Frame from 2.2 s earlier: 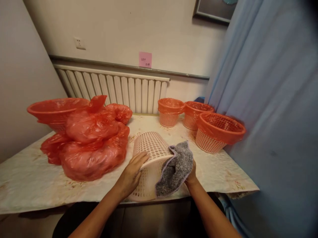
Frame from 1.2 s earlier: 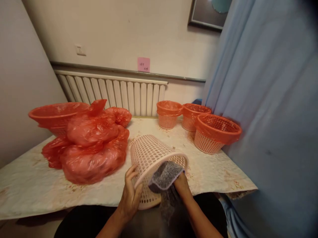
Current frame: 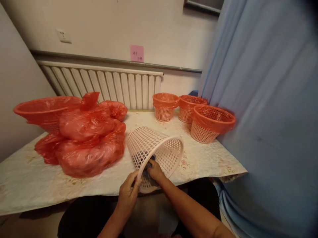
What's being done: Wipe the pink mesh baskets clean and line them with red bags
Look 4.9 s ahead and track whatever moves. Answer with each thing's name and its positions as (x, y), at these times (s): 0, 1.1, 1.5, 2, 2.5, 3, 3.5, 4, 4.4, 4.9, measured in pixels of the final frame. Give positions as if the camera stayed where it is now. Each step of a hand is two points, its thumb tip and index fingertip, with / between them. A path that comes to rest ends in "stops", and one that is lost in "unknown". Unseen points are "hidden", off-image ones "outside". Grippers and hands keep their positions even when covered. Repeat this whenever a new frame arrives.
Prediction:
pink mesh basket: (153, 155) (154, 155) (153, 158) (155, 154) (161, 156) (164, 154) (162, 154) (161, 155) (157, 156) (157, 155)
grey cleaning cloth: (149, 168) (153, 161) (153, 163) (145, 171) (157, 166) (157, 162) (163, 167) (151, 176) (156, 159) (158, 166)
left hand: (140, 178)/(142, 172) (138, 178)/(139, 170) (137, 190)/(130, 184) (143, 185)/(143, 185) (146, 174)/(146, 177) (149, 170)/(149, 173) (149, 186)/(147, 186) (144, 185)/(142, 189) (138, 178)/(137, 181) (142, 178)/(140, 182)
right hand: (150, 166)/(144, 159) (152, 172)/(149, 163) (153, 173)/(149, 163) (146, 170)/(142, 159) (160, 165)/(154, 162) (153, 173)/(149, 170) (161, 170)/(160, 163) (150, 173)/(146, 164) (161, 168)/(158, 167) (156, 160)/(159, 147)

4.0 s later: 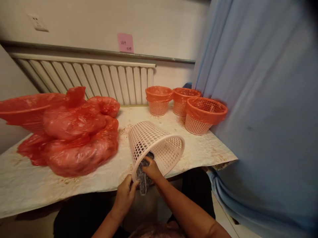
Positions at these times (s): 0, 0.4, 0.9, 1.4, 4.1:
grey cleaning cloth: (146, 171) (150, 153) (152, 160) (146, 169) (154, 162)
left hand: (137, 180)/(136, 184) (131, 173)/(130, 177) (135, 173)/(133, 177) (135, 174)/(134, 177) (139, 173)/(140, 175)
right hand: (144, 168)/(140, 159) (156, 162)/(153, 162) (150, 155)/(153, 142) (142, 157)/(139, 154) (152, 159)/(149, 156)

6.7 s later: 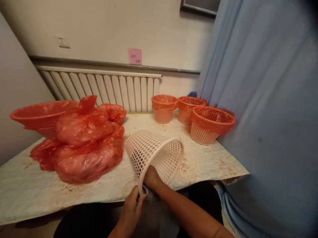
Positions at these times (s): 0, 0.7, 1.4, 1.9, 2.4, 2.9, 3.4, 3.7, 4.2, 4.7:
pink mesh basket: (153, 159) (157, 158) (153, 163) (154, 163) (152, 163) (144, 166) (147, 162) (153, 157) (148, 153) (150, 155)
grey cleaning cloth: (148, 189) (153, 184) (164, 154) (162, 151) (179, 167) (171, 186) (186, 176) (182, 157) (174, 154) (150, 148)
left hand: (144, 193)/(145, 194) (143, 181)/(143, 184) (143, 175)/(143, 178) (141, 175)/(141, 178) (131, 184)/(130, 189) (134, 174)/(134, 173) (153, 165)/(155, 167) (147, 165)/(149, 168) (152, 172)/(155, 164) unknown
right hand: (142, 174)/(140, 170) (150, 174)/(145, 167) (175, 167)/(167, 157) (172, 153)/(165, 143) (185, 160)/(187, 153) (176, 184)/(175, 172) (193, 167)/(194, 156) (186, 150)/(187, 143) (177, 148)/(178, 142) (150, 159)/(143, 143)

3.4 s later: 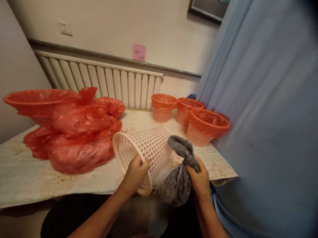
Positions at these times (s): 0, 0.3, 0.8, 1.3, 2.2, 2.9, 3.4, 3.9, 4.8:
pink mesh basket: (143, 156) (149, 152) (144, 148) (146, 150) (151, 154) (153, 153) (150, 154) stops
grey cleaning cloth: (179, 172) (177, 154) (169, 152) (147, 143) (176, 158) (152, 152) (175, 155) (177, 160) (159, 157)
left hand: (149, 159)/(150, 161) (143, 159)/(144, 162) (147, 166)/(150, 160) unknown
right hand: (187, 164)/(188, 155) (181, 148)/(182, 142) (172, 146)/(174, 140) (146, 153)/(140, 137) (177, 147)/(173, 138) (147, 145)/(141, 134) (173, 140)/(167, 133) (181, 143)/(178, 136) (158, 145)/(151, 138)

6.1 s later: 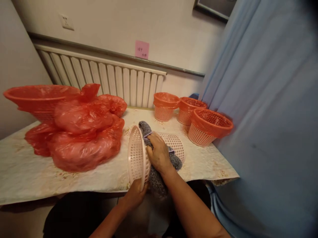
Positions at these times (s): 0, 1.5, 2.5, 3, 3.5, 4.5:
grey cleaning cloth: (156, 159) (154, 159) (175, 160) (152, 164) (154, 164) (181, 160)
left hand: (150, 182)/(155, 178) (152, 174)/(157, 166) (146, 183)/(158, 173) (148, 182)/(156, 175) (151, 184)/(158, 173) (150, 179)/(157, 160)
right hand: (151, 147)/(143, 137) (152, 168)/(146, 158) (178, 157)/(177, 149) (149, 156)/(143, 153) (149, 148)/(143, 140) (186, 146)/(184, 140)

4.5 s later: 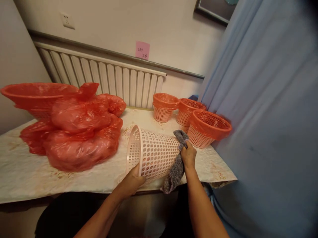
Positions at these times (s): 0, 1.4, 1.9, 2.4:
grey cleaning cloth: (178, 161) (149, 157) stops
left hand: (146, 180)/(154, 160) (145, 181)/(150, 175) (147, 175)/(150, 169) (148, 171)/(151, 164)
right hand: (184, 147)/(181, 141) (145, 164)/(140, 153) (146, 164)/(141, 158) (145, 166)/(140, 164)

